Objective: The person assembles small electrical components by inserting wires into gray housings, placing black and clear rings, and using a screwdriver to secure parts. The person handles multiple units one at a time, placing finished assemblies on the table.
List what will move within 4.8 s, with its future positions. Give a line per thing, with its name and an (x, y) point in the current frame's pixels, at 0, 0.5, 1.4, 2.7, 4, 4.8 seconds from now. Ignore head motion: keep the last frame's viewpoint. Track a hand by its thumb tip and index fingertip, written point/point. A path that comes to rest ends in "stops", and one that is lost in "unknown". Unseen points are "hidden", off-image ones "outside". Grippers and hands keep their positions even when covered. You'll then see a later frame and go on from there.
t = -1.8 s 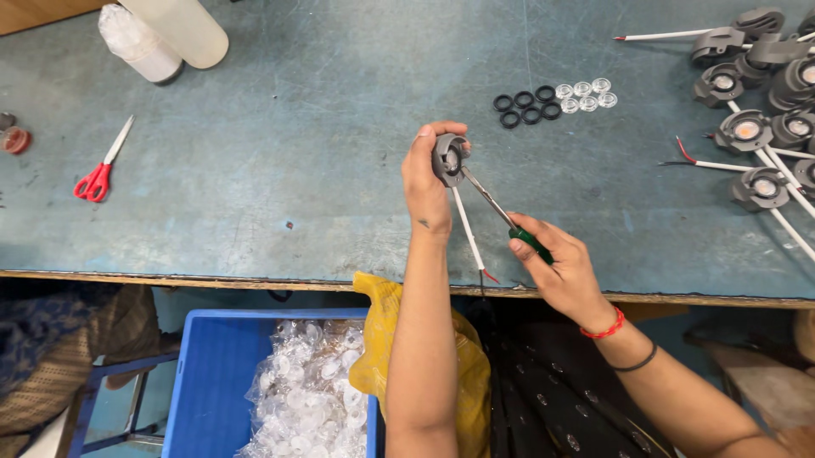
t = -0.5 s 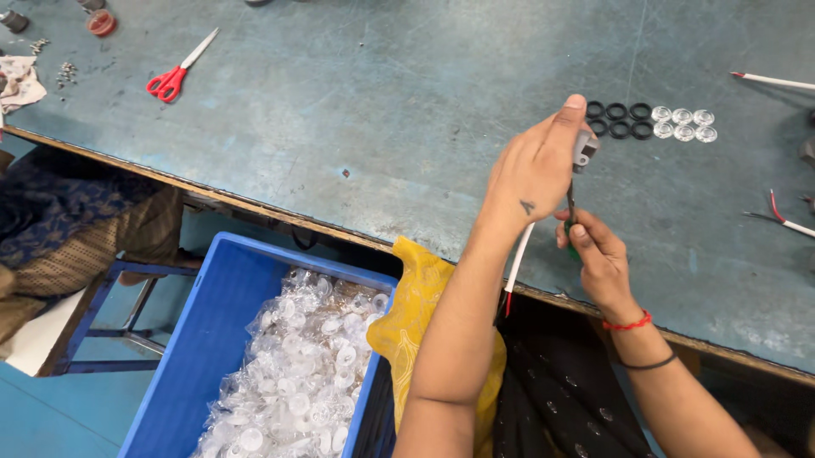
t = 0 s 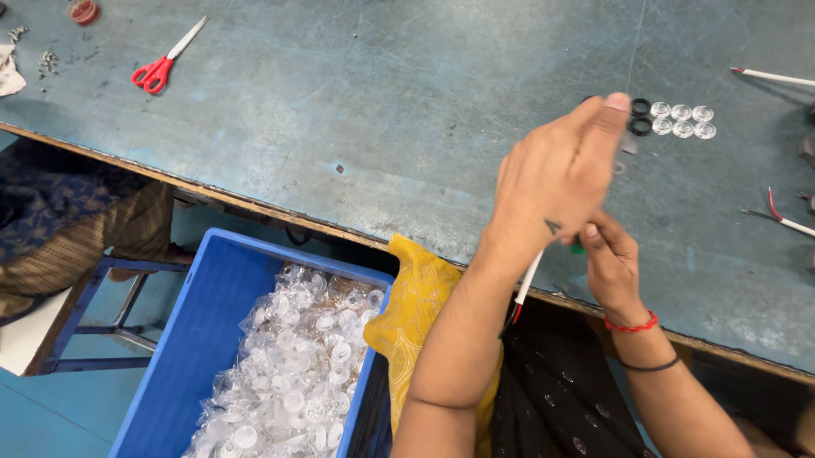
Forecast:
green-handled screwdriver: (577, 239) (552, 246) (614, 246) (647, 238) stops
gray housing with white cable: (623, 148) (504, 173) (578, 167) outside hidden hidden
left hand: (613, 101)/(609, 133) (593, 103)/(598, 136) (516, 108)/(557, 142) (592, 214)/(601, 182) (384, 252)/(405, 218) (336, 274)/(361, 238)
right hand: (578, 213)/(560, 196) (563, 219)/(542, 204) (587, 243)/(585, 208) (658, 270)/(692, 256) outside outside

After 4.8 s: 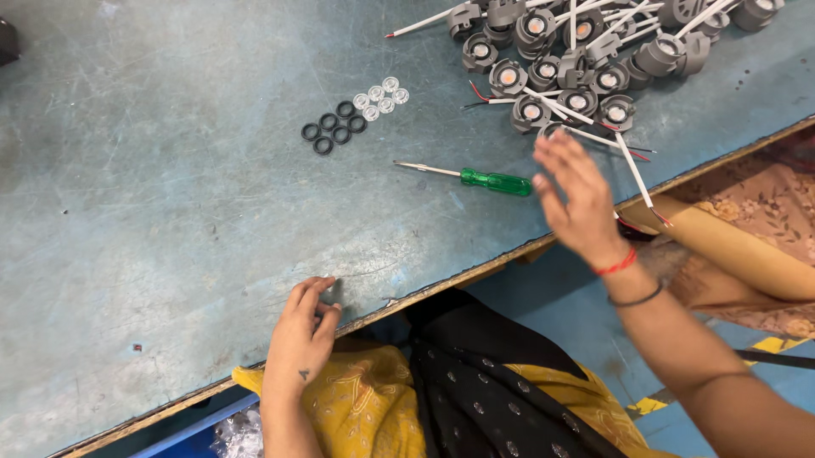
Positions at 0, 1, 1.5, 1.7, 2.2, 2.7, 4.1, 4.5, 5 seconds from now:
green-handled screwdriver: (463, 177) (463, 177) (463, 177) (463, 177) (463, 177) (463, 177) (463, 177) (463, 177) (461, 194)
gray housing with white cable: (572, 70) (572, 70) (572, 70) (572, 70) (572, 70) (572, 70) (582, 33) (256, 285) (193, 297)
left hand: (334, 310)/(332, 283) (305, 202)/(256, 159) (318, 183)/(239, 127) (305, 208)/(219, 143) (254, 250)/(157, 191) (272, 446)/(250, 376) (290, 398)/(239, 309) (119, 385)/(196, 313) outside/(87, 390)
right hand: (540, 180)/(537, 156) (463, 245)/(458, 230) (446, 281)/(443, 266) (441, 298)/(437, 282) (420, 346)/(421, 326) (395, 424)/(394, 401) (487, 95)/(559, 11) (220, 357)/(186, 407) (429, 303)/(436, 253)

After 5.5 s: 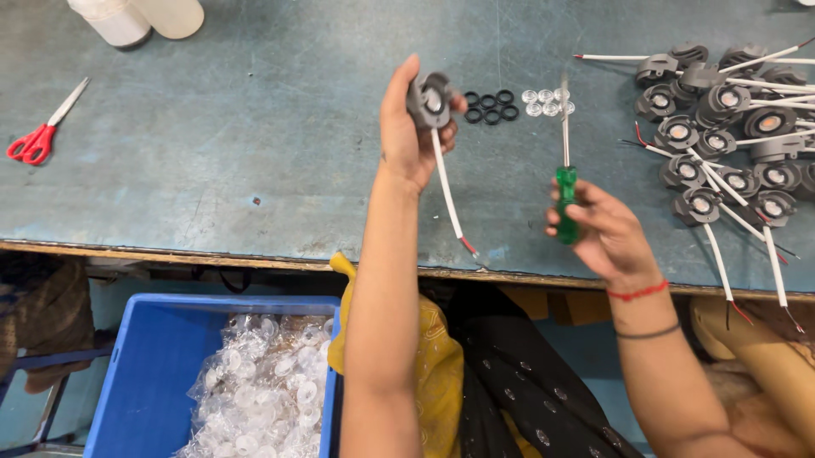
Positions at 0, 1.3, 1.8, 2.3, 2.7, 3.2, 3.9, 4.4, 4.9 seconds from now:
green-handled screwdriver: (565, 168) (447, 178) (456, 176) (455, 169) (456, 162) (453, 162) (452, 147) (460, 135) (468, 130)
gray housing with white cable: (430, 100) (410, 121) (406, 113) (416, 117) (416, 114) (415, 108) (428, 96) (455, 96) (456, 92)
left hand: (407, 55)/(451, 88) (395, 78)/(429, 98) (385, 68)/(427, 92) (401, 77)/(433, 97) (401, 75)/(434, 92) (400, 74)/(429, 86) (411, 61)/(437, 79) (440, 67)/(454, 77) (447, 61)/(459, 68)
right hand: (575, 208)/(555, 186) (448, 195)/(444, 183) (453, 198)/(455, 175) (452, 194)/(450, 172) (454, 189)/(453, 168) (450, 188)/(448, 170) (445, 169)/(428, 170) (444, 153)/(425, 160) (448, 153)/(430, 163)

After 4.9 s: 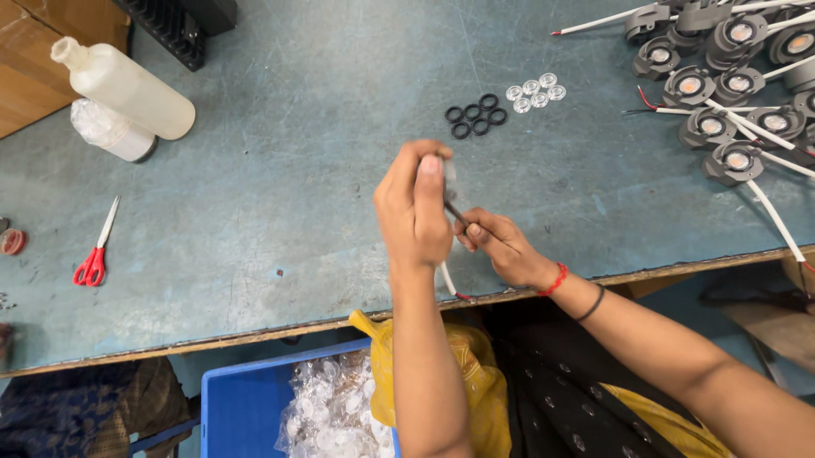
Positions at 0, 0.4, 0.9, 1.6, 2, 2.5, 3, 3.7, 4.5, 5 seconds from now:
green-handled screwdriver: (466, 224) (474, 229) (551, 218) (641, 230) outside (766, 171) (603, 203) (519, 245) (486, 242) (474, 241)
gray housing with white cable: (735, 162) (735, 162) (735, 162) (735, 162) (735, 162) (738, 183) (587, 210) (411, 197) (431, 192) (453, 193)
gray housing with white cable: (447, 181) (450, 190) (408, 185) (616, 220) outside outside stops
left hand: (430, 158)/(444, 153) (436, 165)/(448, 160) (374, 160)/(418, 159) (541, 214)/(548, 187) (486, 194)/(497, 162) (462, 202)/(472, 167) (502, 212)/(505, 184) (360, 169)/(418, 169) (398, 166)/(437, 163) (430, 176)/(453, 172)
right hand: (457, 221)/(443, 230) (463, 222)/(448, 230) (510, 233)/(509, 214) (596, 251)/(630, 199) outside (737, 198)/(769, 156) (571, 228)/(593, 189) (511, 265)/(499, 238) (495, 249)/(481, 248) (469, 234)/(454, 250)

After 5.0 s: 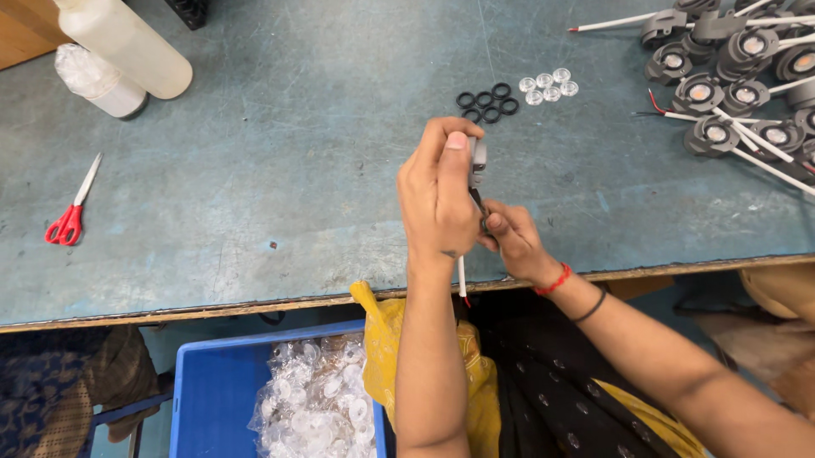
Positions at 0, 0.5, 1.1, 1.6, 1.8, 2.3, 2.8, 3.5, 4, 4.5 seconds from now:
green-handled screwdriver: (484, 214) (491, 233) (543, 222) (582, 214) (605, 208) (635, 220) (771, 172) (612, 160) (533, 154) (511, 216)
gray housing with white cable: (475, 159) (494, 151) (512, 166) (460, 167) (507, 176) (617, 228) (774, 190) (767, 194) stops
gray housing with white cable: (713, 135) (713, 135) (713, 135) (713, 135) (713, 135) (713, 135) (713, 135) (632, 161) (495, 165) (429, 171)
left hand: (454, 140)/(475, 141) (485, 132)/(493, 134) (504, 146)/(504, 139) (432, 130)/(480, 145) (489, 144)/(517, 150) (602, 223)/(594, 203) (532, 176)/(527, 150) (480, 156)/(483, 137) (494, 156)/(491, 131) (395, 145)/(432, 149)
right hand: (482, 204)/(462, 223) (488, 202)/(461, 226) (485, 198)/(471, 220) (563, 214)/(542, 233) (557, 228)/(560, 213) (594, 253)/(624, 206) (736, 210)/(786, 167) (615, 185)/(629, 139) (496, 183)/(496, 160) (513, 235)/(507, 218)

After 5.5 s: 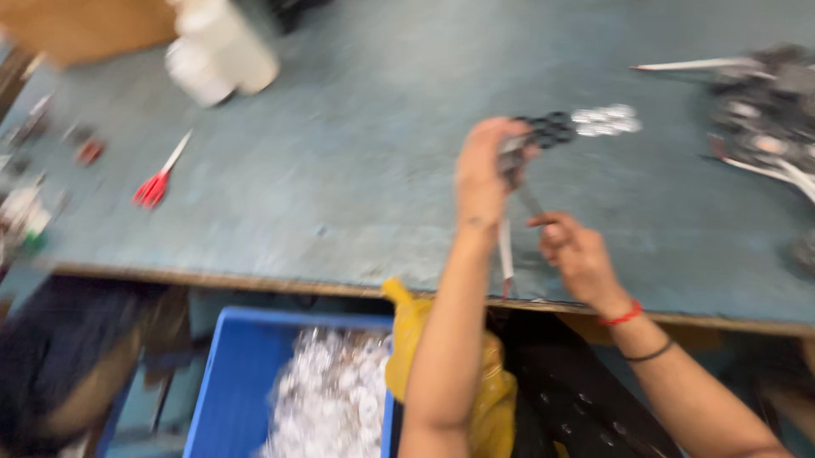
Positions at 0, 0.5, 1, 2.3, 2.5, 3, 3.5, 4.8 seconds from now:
green-handled screwdriver: (536, 214) (555, 213) (571, 212) (521, 255) (519, 251) (576, 265) (616, 249) (682, 274)
gray housing with white cable: (512, 158) hidden hidden (524, 189) (522, 189) (473, 190) (587, 245) outside
right hand: (551, 224)/(533, 224) (561, 168)/(550, 179) (586, 199)/(566, 210) (528, 250)/(513, 267) (528, 256)/(513, 268) (545, 272)/(538, 266) (571, 268)/(605, 214) (647, 263)/(641, 257)

